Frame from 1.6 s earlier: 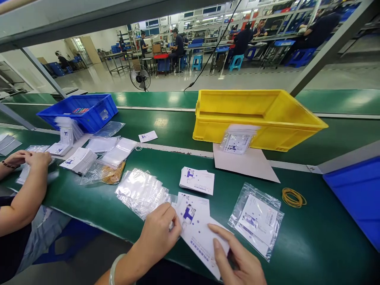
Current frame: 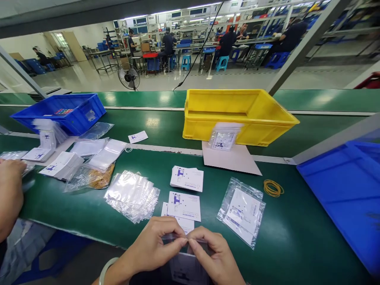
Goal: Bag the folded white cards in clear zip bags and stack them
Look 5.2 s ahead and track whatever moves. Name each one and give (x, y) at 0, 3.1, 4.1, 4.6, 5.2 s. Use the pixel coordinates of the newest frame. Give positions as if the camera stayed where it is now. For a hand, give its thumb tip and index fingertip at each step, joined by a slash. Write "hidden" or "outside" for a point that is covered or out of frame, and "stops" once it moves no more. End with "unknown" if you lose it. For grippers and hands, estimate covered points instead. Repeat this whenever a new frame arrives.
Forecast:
folded white card with purple print: (188, 267) (233, 207) stops
clear zip bag: (187, 260) (233, 204) stops
folded white card with purple print: (185, 206) (185, 206) (173, 222) (163, 235) (173, 244)
clear zip bag: hidden (167, 206) (165, 222) (162, 229) (171, 240)
left hand: (184, 237)/(184, 243) (157, 221)/(161, 223) (158, 218)/(163, 228) (159, 221)/(160, 233) (166, 231)/(167, 222)

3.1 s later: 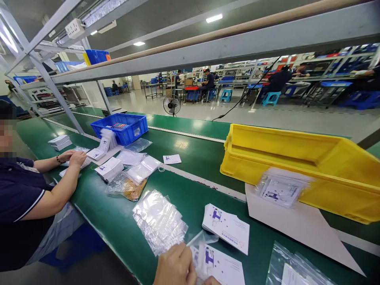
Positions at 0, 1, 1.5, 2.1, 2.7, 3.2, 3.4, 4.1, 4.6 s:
folded white card with purple print: (223, 267) (211, 282) outside outside outside outside outside outside outside
clear zip bag: (200, 252) (203, 274) (201, 283) outside outside outside outside outside outside
folded white card with purple print: hidden hidden (222, 272) (222, 272) (222, 272) (222, 272) (222, 272) outside outside
clear zip bag: hidden hidden hidden hidden hidden hidden hidden (161, 215) (156, 200)
left hand: (184, 265)/(189, 271) (193, 263)/(197, 280) (195, 268)/outside outside/(205, 276) outside outside/(234, 261) outside/(240, 262) (163, 227)/(163, 230) (162, 219)/(163, 224)

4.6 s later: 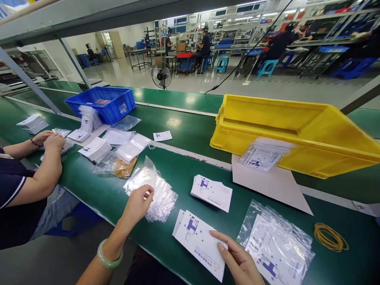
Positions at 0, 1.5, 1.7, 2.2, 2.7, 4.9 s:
folded white card with purple print: (201, 244) (182, 249) (181, 248) (185, 246) (190, 251) (200, 238)
clear zip bag: (145, 177) (173, 191) (173, 191) (179, 196) (196, 217) (199, 232)
left hand: (152, 192)/(153, 197) (182, 204)/(183, 203) (182, 205)/(184, 203) (177, 221)/(175, 230) (191, 249)/(187, 252) (195, 234)/(191, 228)
right hand: (216, 239)/(206, 234) (193, 246)/(183, 237) (192, 245)/(181, 236) (194, 242)/(184, 235) (194, 243)/(190, 254) unknown

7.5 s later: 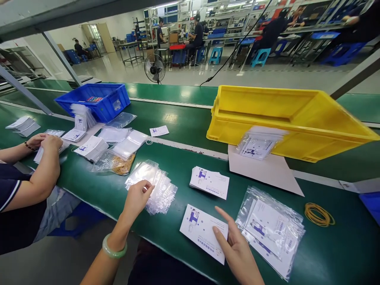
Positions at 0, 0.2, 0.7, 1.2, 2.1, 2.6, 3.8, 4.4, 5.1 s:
folded white card with purple print: (204, 232) (195, 232) (202, 242) (202, 242) (205, 246) (187, 224) hidden (201, 249) (204, 260)
clear zip bag: (144, 176) (155, 183) (197, 206) (192, 214) (175, 207) (188, 220) hidden (196, 246) (203, 255)
left hand: (153, 186)/(151, 191) (165, 196)/(165, 202) (193, 229)/(194, 236) (187, 228)/(187, 236) (187, 219)/(188, 230) (186, 214)/(182, 228) (206, 232)/(204, 237) (200, 217)/(197, 222) (207, 233)/(202, 230)
right hand: (214, 225)/(210, 211) (202, 225)/(195, 219) (199, 227)/(195, 237) (199, 230)/(199, 240) (212, 244)/(200, 235) (209, 247)/(218, 222) (209, 236)/(203, 234) (207, 237)/(203, 244) (209, 238)/(204, 246)

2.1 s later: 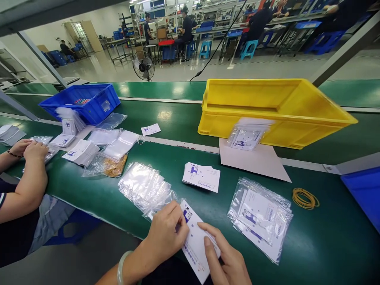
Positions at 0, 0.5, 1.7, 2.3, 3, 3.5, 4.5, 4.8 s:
folded white card with purple print: (197, 241) (177, 222) hidden (191, 245) (195, 256) (195, 259) (199, 236) (197, 234)
clear zip bag: (166, 206) (178, 218) hidden (188, 243) (194, 251) (194, 252) (198, 232) (196, 230)
left hand: (178, 216)/(180, 227) (177, 212)/(172, 227) (196, 227)/(194, 233) (188, 214)/(185, 219) (197, 229)/(192, 227) (195, 225)/(193, 236) (188, 227)/(186, 231) (186, 221)/(186, 229)
right hand: (202, 239)/(192, 231) (199, 242)/(207, 217) (200, 231)/(193, 230) (198, 232)/(195, 240) (200, 233)/(195, 242) (201, 234)/(196, 242) (216, 232)/(208, 240) (210, 232)/(204, 238)

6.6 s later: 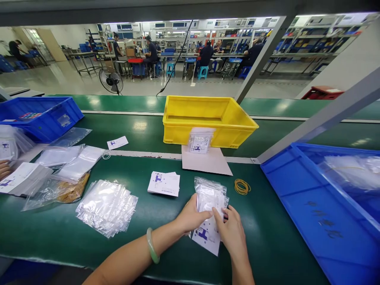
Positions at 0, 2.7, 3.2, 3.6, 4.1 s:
folded white card with purple print: (164, 184) (167, 185) (160, 202) (154, 219) (143, 245)
clear zip bag: hidden hidden (102, 203) (113, 201) (143, 216)
left hand: (214, 215)/(209, 199) (119, 245)/(126, 240) (111, 214)/(114, 218) (115, 207)/(119, 202) (144, 245)/(137, 252)
right hand: (213, 207)/(218, 208) (172, 180)/(176, 176) unknown

